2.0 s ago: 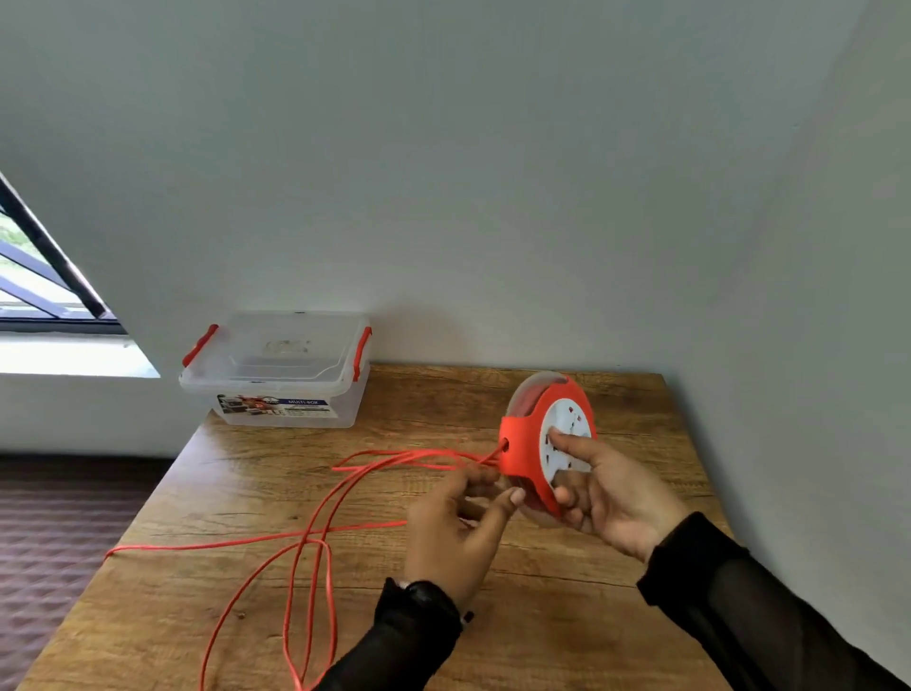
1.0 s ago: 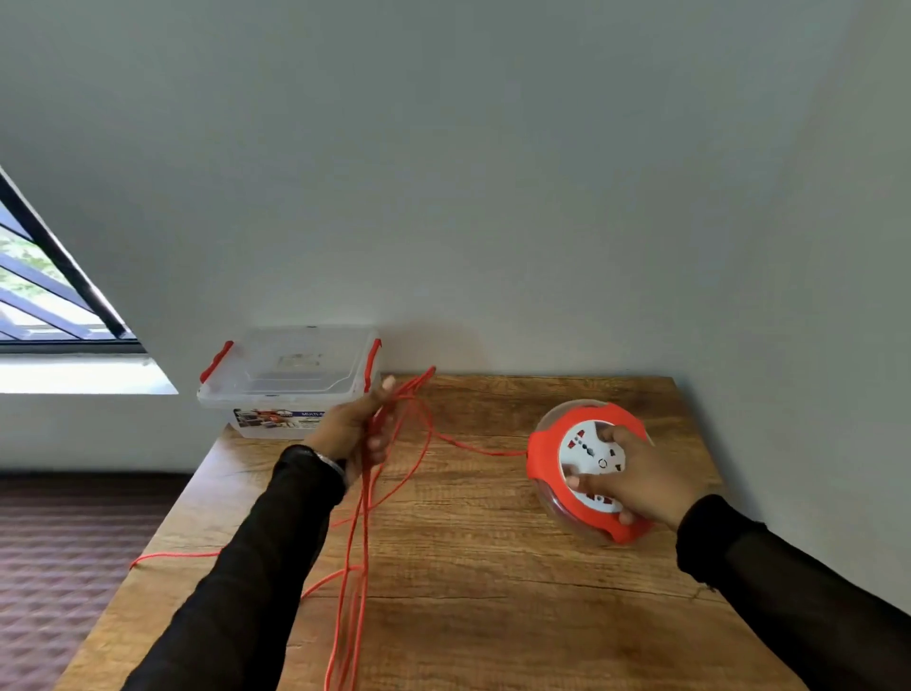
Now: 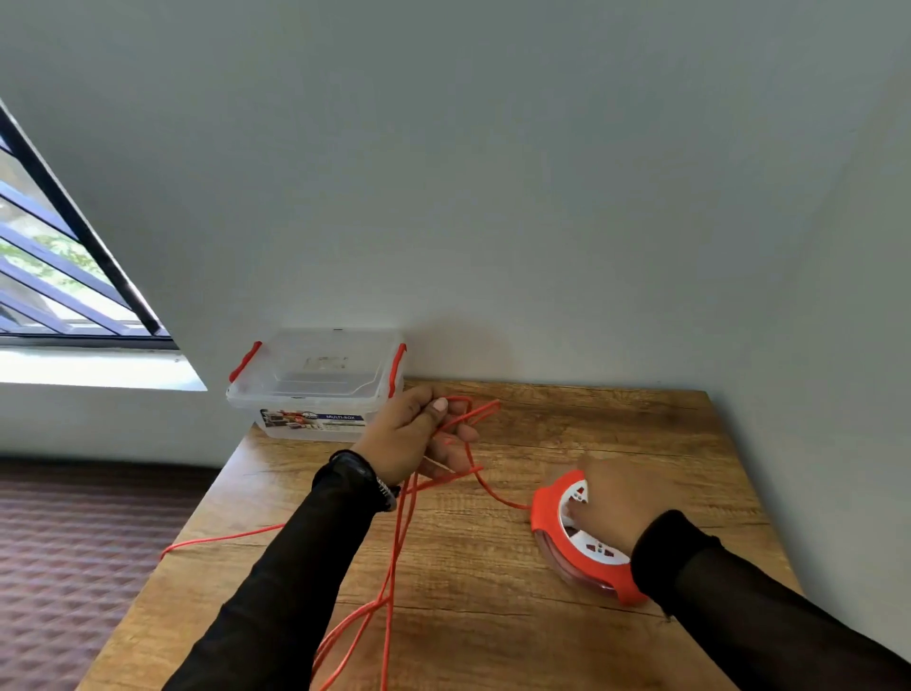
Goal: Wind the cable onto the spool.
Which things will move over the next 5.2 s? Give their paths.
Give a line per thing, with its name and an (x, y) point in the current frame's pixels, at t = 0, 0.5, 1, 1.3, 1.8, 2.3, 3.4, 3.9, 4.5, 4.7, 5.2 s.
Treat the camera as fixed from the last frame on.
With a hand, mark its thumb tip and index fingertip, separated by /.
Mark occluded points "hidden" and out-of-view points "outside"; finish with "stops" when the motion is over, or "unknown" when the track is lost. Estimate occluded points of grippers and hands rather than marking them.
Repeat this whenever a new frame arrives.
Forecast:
red and white cable spool: (589, 534) (561, 585) stops
red cable with plug: (413, 477) (392, 473) (403, 488) (377, 485) (410, 489) (426, 529) (323, 515) (404, 489) (414, 484) (416, 479) (400, 481)
left hand: (443, 399)/(463, 408) (412, 402)/(421, 421) (442, 493)/(420, 515) (391, 403)/(403, 412) (238, 412)/(239, 419) (358, 500)/(370, 484) (329, 374)/(355, 389) (350, 566)/(318, 500) (274, 512)/(291, 499) (298, 464)/(312, 459) (362, 390)/(380, 353)
right hand: (563, 501)/(578, 474) (474, 433)/(475, 439) (473, 364)/(470, 346) (408, 411)/(410, 393) (524, 373)/(515, 375) (499, 391)/(499, 380) (314, 515)/(300, 477) (470, 403)/(469, 400) (512, 428)/(485, 438) (503, 425)/(485, 428) (451, 456)/(458, 435)

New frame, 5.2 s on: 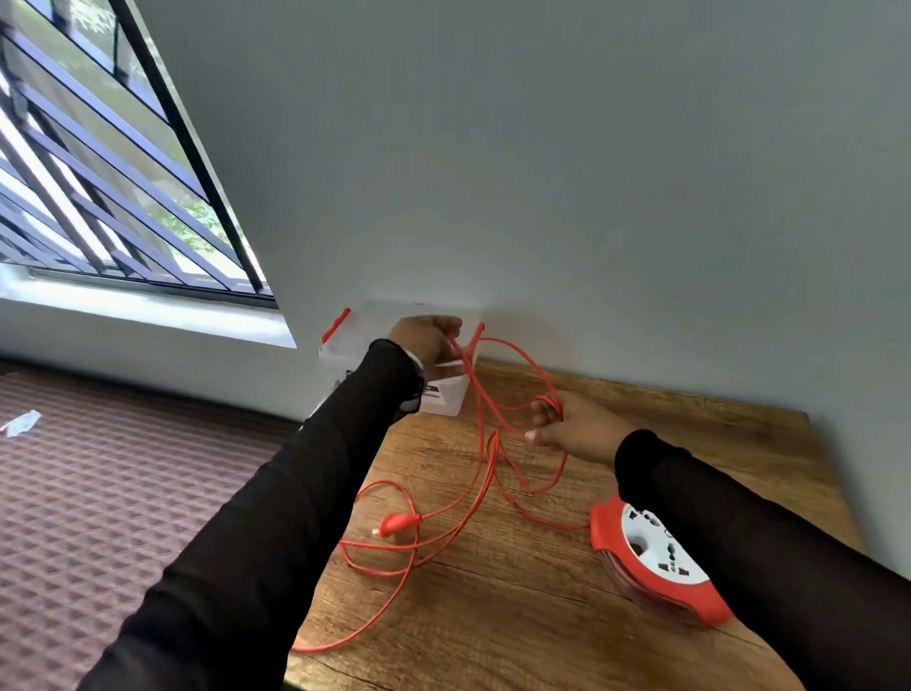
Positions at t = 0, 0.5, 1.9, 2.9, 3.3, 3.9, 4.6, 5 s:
red and white cable spool: (660, 556) (660, 556) (709, 469) (680, 500) (695, 501) (727, 501) (717, 505) (715, 528)
red cable with plug: (488, 445) (518, 488) (552, 454) stops
left hand: (446, 361)/(465, 328) (528, 425)/(533, 377) (651, 516)/(639, 495) (609, 502)/(595, 486) (619, 496)/(617, 447) (642, 498)/(635, 478) (635, 502)/(628, 484) (652, 532)/(610, 531)
right hand: (523, 436)/(531, 417) (638, 468)/(643, 436) (649, 503)/(680, 457) (674, 542)/(662, 502) (660, 533)/(622, 475) (647, 496)/(698, 471) (670, 507)/(664, 519) (677, 505)/(698, 534)

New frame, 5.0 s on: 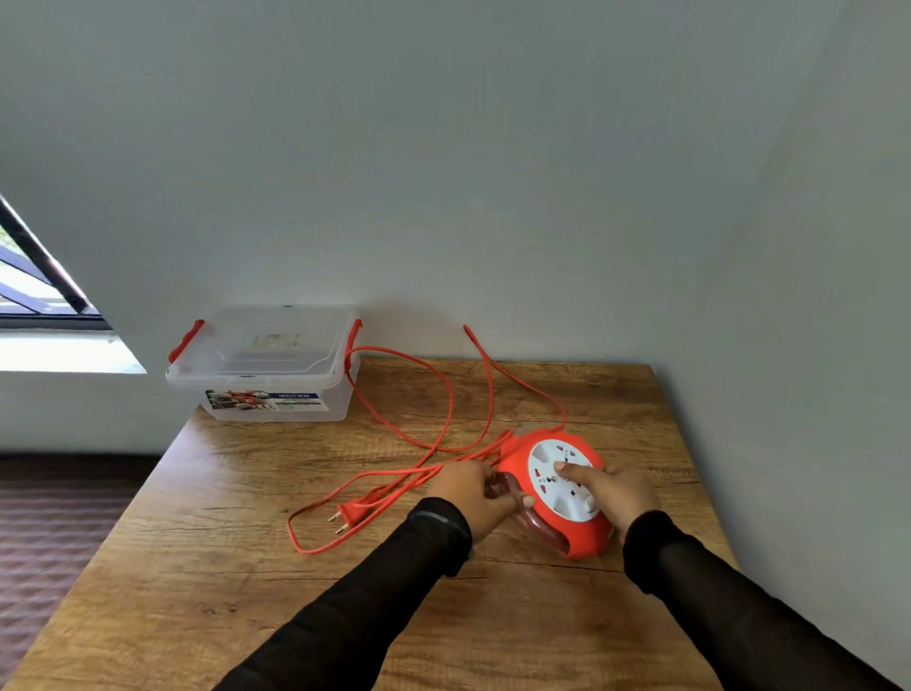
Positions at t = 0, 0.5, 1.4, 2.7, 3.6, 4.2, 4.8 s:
red and white cable spool: (557, 490) (548, 494) (546, 497) (552, 481) (586, 473) (599, 502) (596, 512)
red cable with plug: (424, 456) (424, 456) (419, 446) (448, 410) (448, 410) (467, 444) (439, 466)
left hand: (534, 498)/(498, 505) (515, 493)/(496, 446) (361, 387)/(351, 379) (530, 490)/(522, 452) (524, 455)/(500, 451) (450, 431)/(441, 431) (399, 527)/(403, 512)
right hand: (553, 467)/(573, 490) (542, 479)/(573, 498) (539, 478)/(564, 468) (575, 500)/(524, 481) (566, 473)/(586, 430) (581, 507)/(587, 453) (494, 486)/(487, 486)

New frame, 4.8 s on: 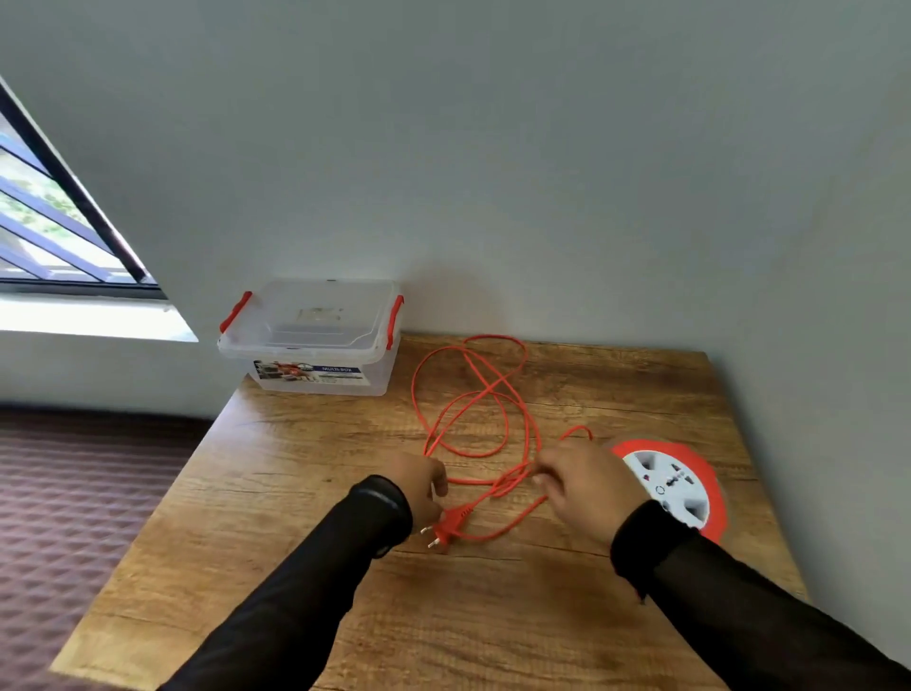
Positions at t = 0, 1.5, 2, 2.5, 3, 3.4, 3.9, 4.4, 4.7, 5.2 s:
red and white cable spool: (666, 492) (666, 492) (666, 492) (666, 492) (666, 492) (666, 492) (663, 504) (661, 513) (650, 508) (651, 520)
red cable with plug: (491, 449) (490, 423) (485, 430) (479, 444) (455, 442) (479, 432) (471, 428) (436, 432) stops
left hand: (439, 504)/(442, 489) (535, 448)/(518, 444) (524, 435)/(526, 461) (498, 534)/(502, 507) (396, 506)/(390, 444) (471, 419)/(470, 433) (376, 416)/(376, 410) (335, 418)/(343, 401) (491, 421)/(491, 418) (595, 526)/(577, 522)
right hand: (537, 470)/(530, 469) (539, 437)/(530, 428) (540, 404)/(546, 418) (566, 392)/(552, 390) (551, 433)/(547, 424) (606, 406)/(598, 393) (642, 574)/(626, 433) (634, 570)/(613, 438) (608, 550)/(606, 436) (657, 524)/(602, 506)

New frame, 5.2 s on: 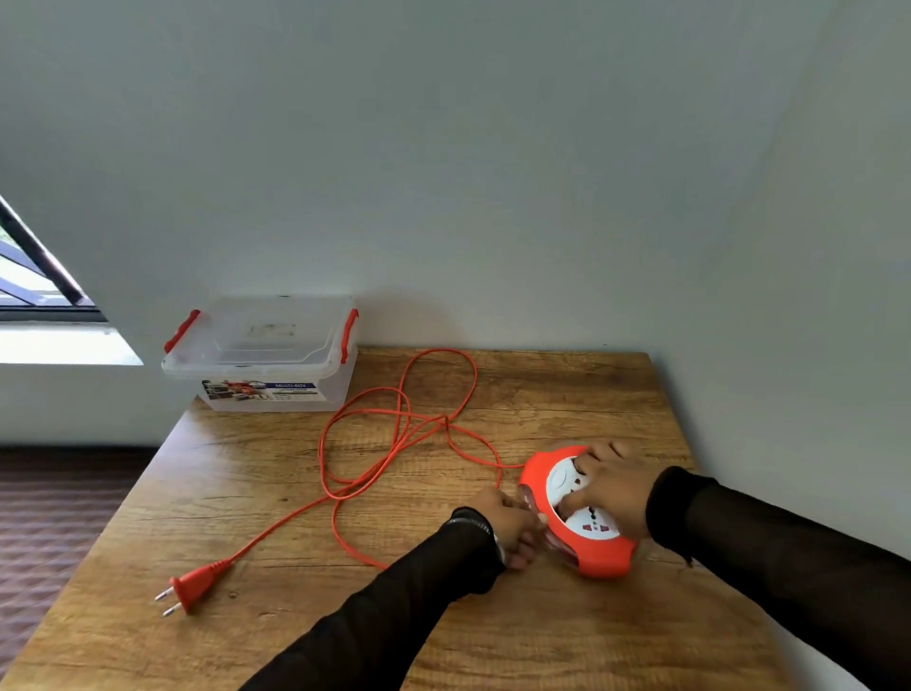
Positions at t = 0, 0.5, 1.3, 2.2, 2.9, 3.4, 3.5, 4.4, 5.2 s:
red and white cable spool: (582, 507) (553, 436) (516, 404) (511, 403) (522, 385) (495, 400) (493, 406) (525, 418) (505, 412)
left hand: (548, 523)/(531, 521) (535, 459)/(524, 438) (495, 437)/(485, 420) (481, 408)/(484, 385) (503, 427)/(489, 396) (458, 387)/(468, 374) (462, 389)/(467, 378) (494, 424)/(489, 398) (477, 425)/(465, 407)
right hand: (606, 517)/(555, 504) (554, 460)/(535, 412) (526, 413)/(505, 415) (497, 429)/(500, 366) (511, 394)/(503, 400) (502, 432)/(466, 376) (500, 435)/(462, 380) (502, 443)/(519, 388) (513, 411)/(500, 423)

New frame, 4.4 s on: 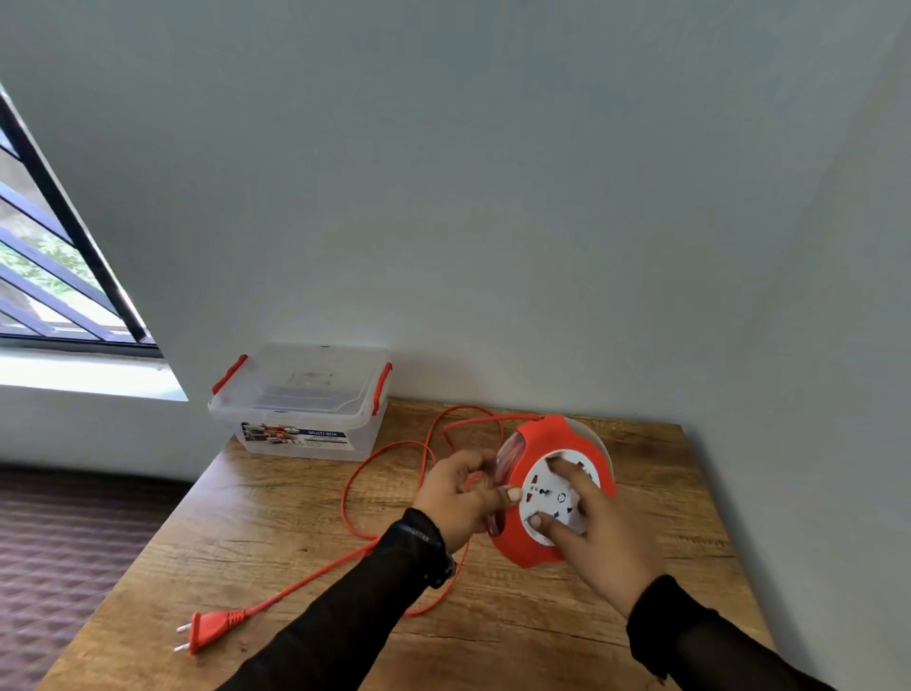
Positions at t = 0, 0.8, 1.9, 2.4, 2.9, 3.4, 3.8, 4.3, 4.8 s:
red and white cable spool: (552, 489) (530, 481) (519, 458) (529, 453) (525, 471) (516, 560) (540, 487) (578, 499) (602, 579)
red cable with plug: (382, 513) (382, 513) (382, 513) (382, 513) (382, 513) (382, 513) (382, 513) (459, 424) (491, 437)
left hand: (520, 491)/(516, 463) (503, 491)/(491, 471) (492, 475)/(485, 449) (507, 489)/(482, 451) (487, 484)/(486, 479) (489, 536)/(491, 522) (504, 489)/(497, 478) (512, 445)/(473, 434) (461, 316)/(475, 328)
right hand: (528, 512)/(547, 455) (541, 480)/(527, 490) (499, 477)/(526, 423) (522, 461)/(532, 454) (551, 495)/(539, 450) (537, 588)/(481, 552) (531, 511)/(518, 442) (578, 515)/(547, 454) (619, 594)/(569, 541)

